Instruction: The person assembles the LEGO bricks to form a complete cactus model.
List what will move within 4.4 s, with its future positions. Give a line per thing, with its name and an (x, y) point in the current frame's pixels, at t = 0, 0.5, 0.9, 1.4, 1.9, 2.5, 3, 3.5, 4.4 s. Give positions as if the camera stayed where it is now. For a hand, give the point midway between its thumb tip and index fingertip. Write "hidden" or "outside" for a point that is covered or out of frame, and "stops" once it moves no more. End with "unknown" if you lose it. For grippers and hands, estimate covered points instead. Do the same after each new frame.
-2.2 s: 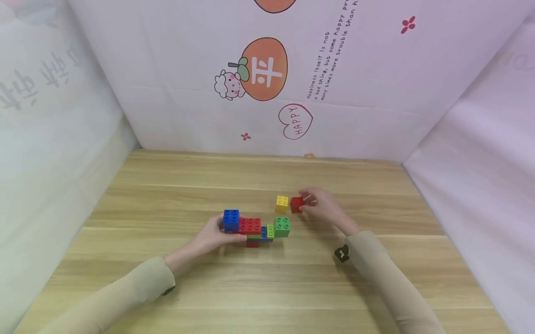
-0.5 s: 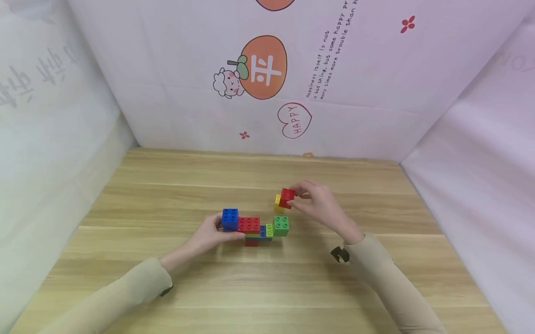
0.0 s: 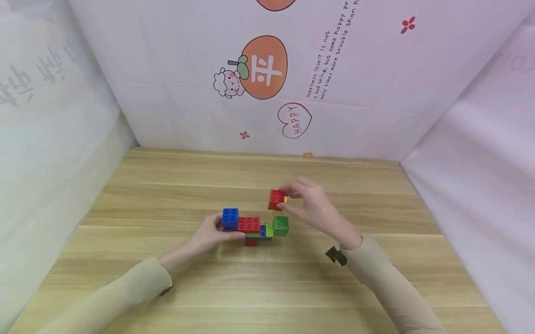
small red square LEGO brick: (277, 199) (266, 207) (258, 213) (254, 217) stops
right hand: (284, 200) (273, 208) (265, 214) (261, 217) stops

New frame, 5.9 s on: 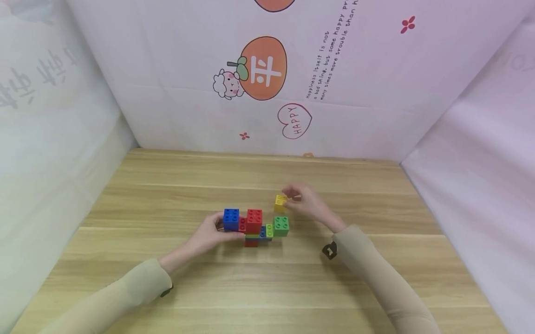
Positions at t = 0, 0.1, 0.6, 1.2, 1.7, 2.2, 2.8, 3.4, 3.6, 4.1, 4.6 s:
yellow square LEGO brick: (281, 202) (281, 202) (281, 203) (282, 200) (279, 197) (274, 197) (267, 199) (260, 206) (259, 209) stops
right hand: (288, 199) (288, 200) (288, 203) (289, 200) (285, 198) (281, 197) (274, 201) (269, 207) (267, 209) (264, 211) (263, 210)

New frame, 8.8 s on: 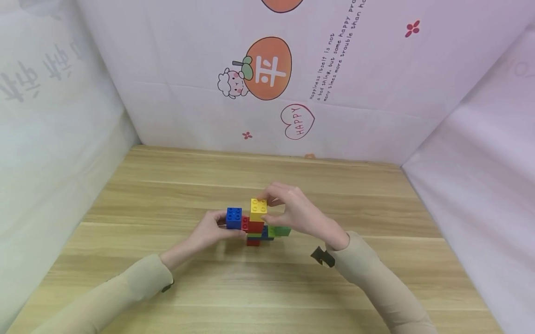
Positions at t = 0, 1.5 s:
right hand: (265, 211) (287, 227)

